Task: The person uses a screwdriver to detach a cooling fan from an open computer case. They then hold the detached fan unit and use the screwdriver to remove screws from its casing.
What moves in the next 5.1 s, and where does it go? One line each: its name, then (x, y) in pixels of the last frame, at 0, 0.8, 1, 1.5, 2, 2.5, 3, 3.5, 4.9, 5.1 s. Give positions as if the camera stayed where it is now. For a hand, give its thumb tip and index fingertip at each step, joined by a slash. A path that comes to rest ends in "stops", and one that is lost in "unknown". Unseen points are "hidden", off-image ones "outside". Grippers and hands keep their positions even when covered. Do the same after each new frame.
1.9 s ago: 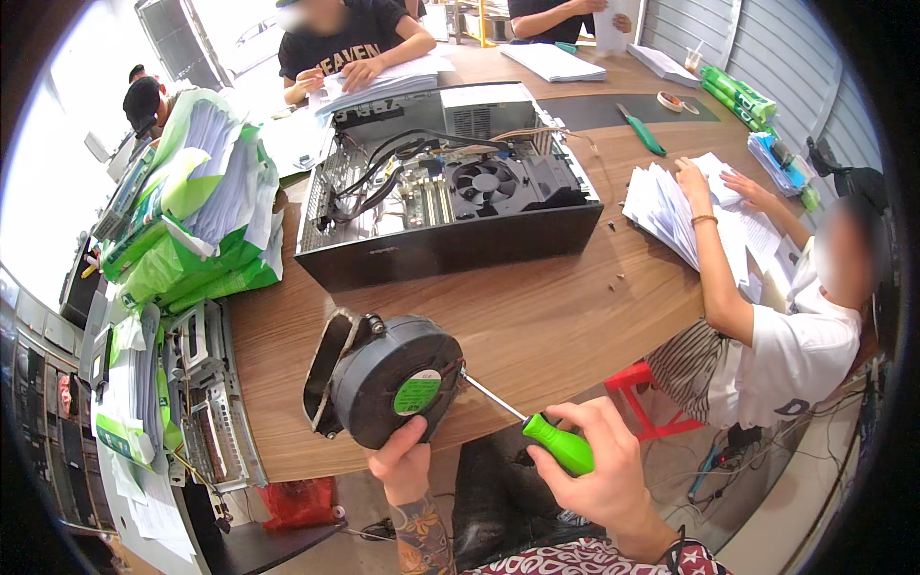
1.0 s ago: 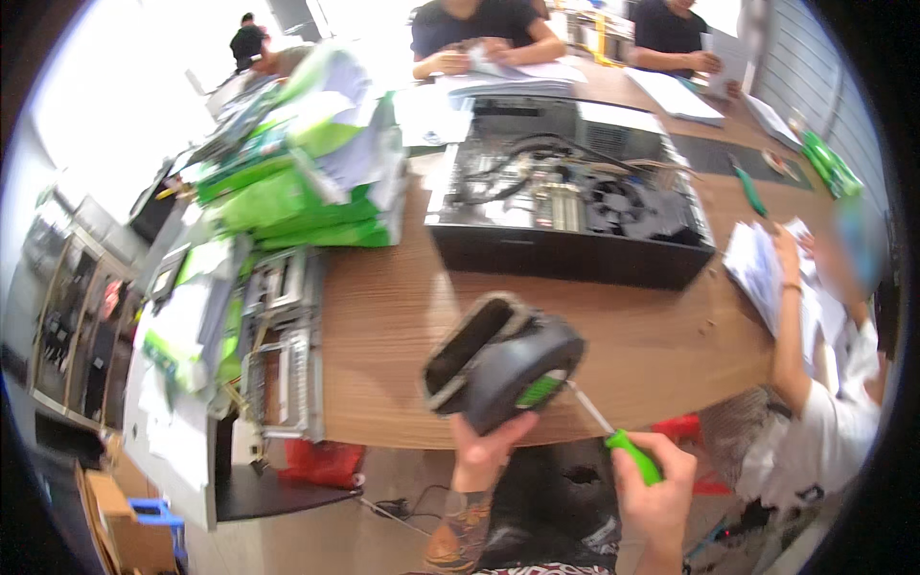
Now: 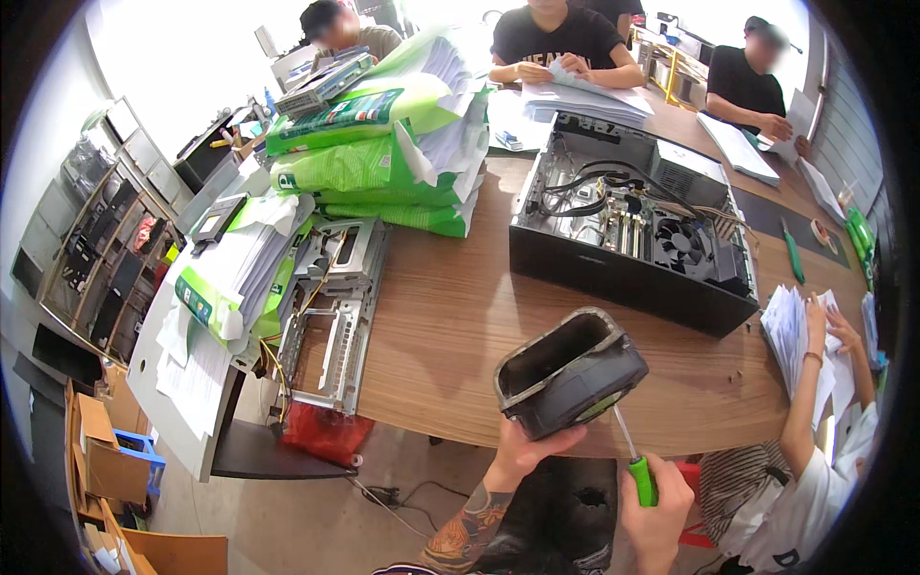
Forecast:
black blower fan with metal bracket: (572, 377) (574, 373) (573, 375) (572, 384) (505, 376) (495, 373) (480, 376) (471, 368) (508, 394) (509, 396)
green-handled screwdriver: (637, 463) (650, 454) (647, 456) (635, 467) (617, 464) (628, 464) (606, 467) (606, 483) (623, 471) (617, 472)
left hand: (581, 435)/(561, 380) (581, 431)/(562, 377) (584, 436)/(565, 381) (580, 446)/(563, 393) (508, 427)/(508, 394) (485, 424)/(492, 370) (478, 430)/(474, 364) (467, 425)/(476, 364) (494, 451)/(498, 397) (497, 459)/(503, 406)
right hand: (630, 479)/(647, 459) (656, 468)/(667, 456) (640, 475)/(660, 460) (626, 484)/(633, 474) (614, 479)/(608, 474) (620, 485)/(642, 459) (609, 483)/(605, 465) (600, 510)/(626, 482) (625, 483)/(614, 479) (626, 484)/(609, 481)

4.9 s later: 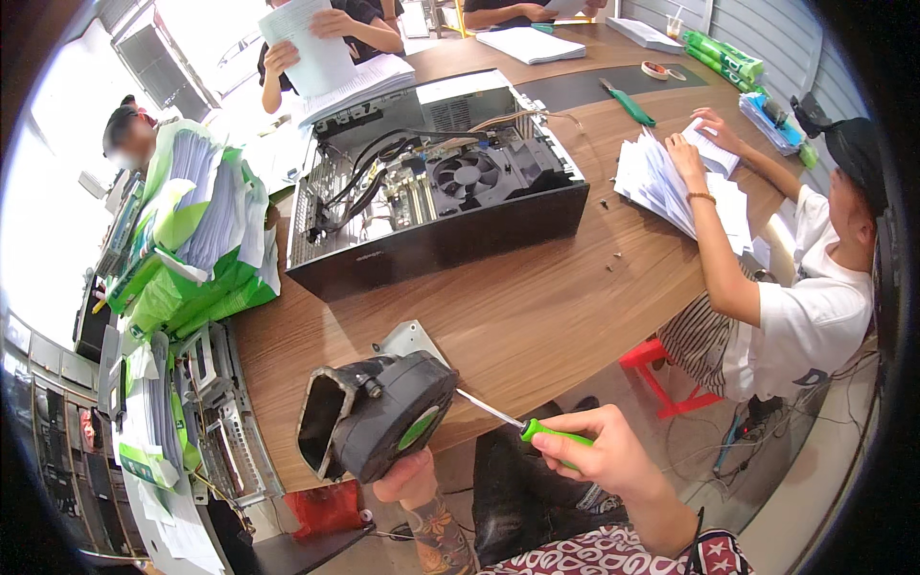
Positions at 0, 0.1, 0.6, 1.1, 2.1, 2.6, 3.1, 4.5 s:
black blower fan with metal bracket: (381, 414) (380, 417) (344, 437) (330, 444) (362, 424) (370, 426) (356, 434) (350, 442)
green-handled screwdriver: (529, 428) (526, 431) (502, 464) (500, 477) (508, 467) (512, 459) (517, 464) (505, 476)
left hand: (403, 468)/(373, 421) (409, 474)/(377, 429) (372, 480)/(347, 425) (345, 480)/(314, 412) (395, 468)/(355, 414) (385, 472)/(350, 431) (393, 462)/(354, 421) (374, 479)/(336, 416)
right hand: (536, 441)/(528, 439) (539, 439)/(525, 441) (521, 463)/(491, 478) (522, 473)/(490, 494) (523, 466)/(490, 492) (510, 479)/(509, 460) (532, 478)/(518, 475) (511, 501)/(510, 486)

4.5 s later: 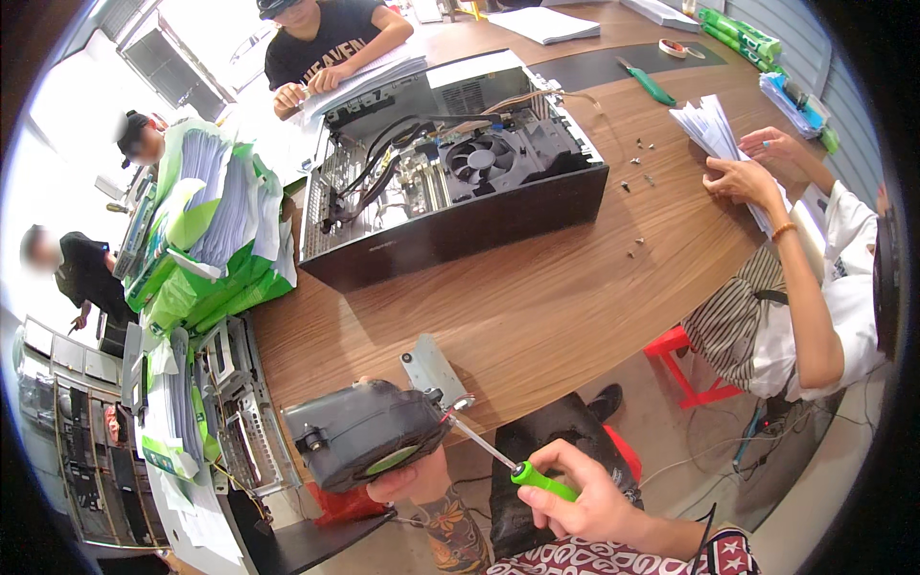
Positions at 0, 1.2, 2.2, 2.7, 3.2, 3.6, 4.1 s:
black blower fan with metal bracket: (367, 433) (371, 458) (364, 454) (364, 449) (356, 444) (361, 442) (364, 436)
left hand: (390, 471)/(353, 407) (403, 506)/(334, 419) (391, 500)/(330, 415) (404, 479)/(328, 422) (378, 478)/(350, 424) (383, 475)/(356, 426) (399, 487)/(354, 407)
right hand: (525, 497)/(525, 482) (537, 499)/(547, 473) (532, 495)/(539, 476) (533, 490)/(533, 475) (524, 487)/(511, 488) (529, 476)/(533, 446) (531, 477)/(529, 473)

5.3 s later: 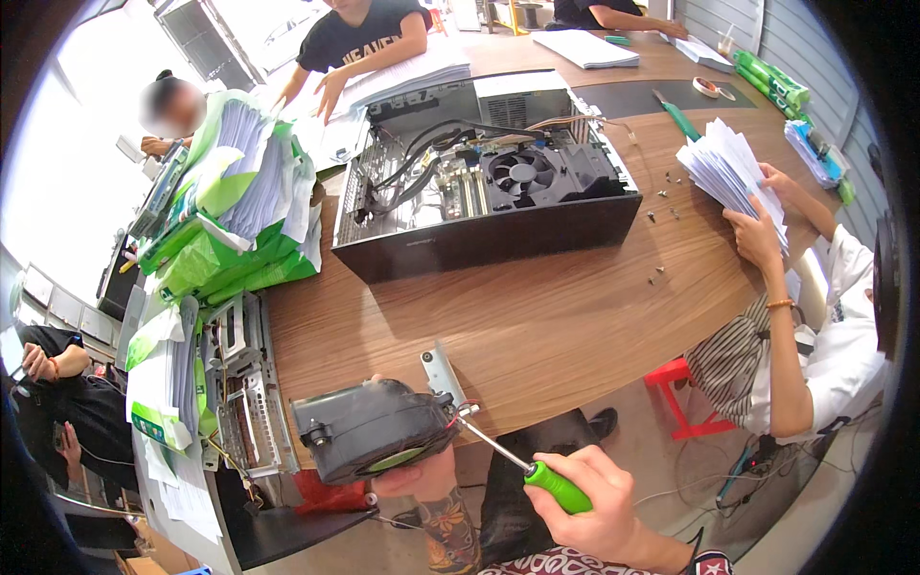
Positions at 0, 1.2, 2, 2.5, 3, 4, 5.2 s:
left hand: (388, 468)/(368, 398) (401, 473)/(360, 388) (392, 477)/(377, 402) (400, 479)/(374, 409) (396, 472)/(372, 394) (412, 475)/(350, 399) (411, 468)/(360, 392)
right hand: (533, 489)/(542, 461) (548, 492)/(548, 468) (541, 492)/(536, 474) (535, 492)/(535, 485) (545, 483)/(537, 481) (534, 494)/(535, 483) (549, 478)/(533, 491)

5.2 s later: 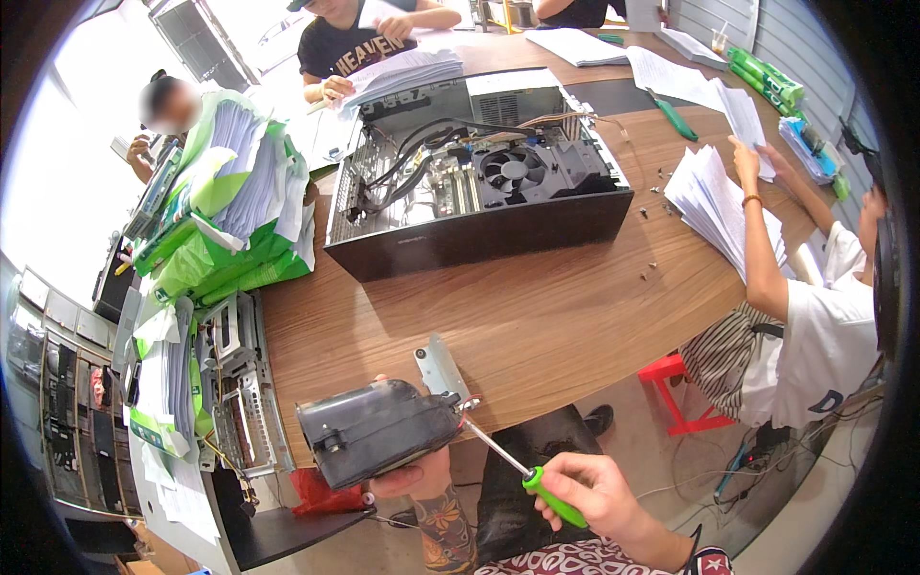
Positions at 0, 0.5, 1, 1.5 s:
left hand: (407, 465)/(355, 390) (403, 465)/(368, 391) (393, 463)/(374, 394) (390, 466)/(369, 384)
right hand: (545, 474)/(529, 487) (536, 493)/(538, 476) (537, 485)/(538, 475) (549, 471)/(540, 472)

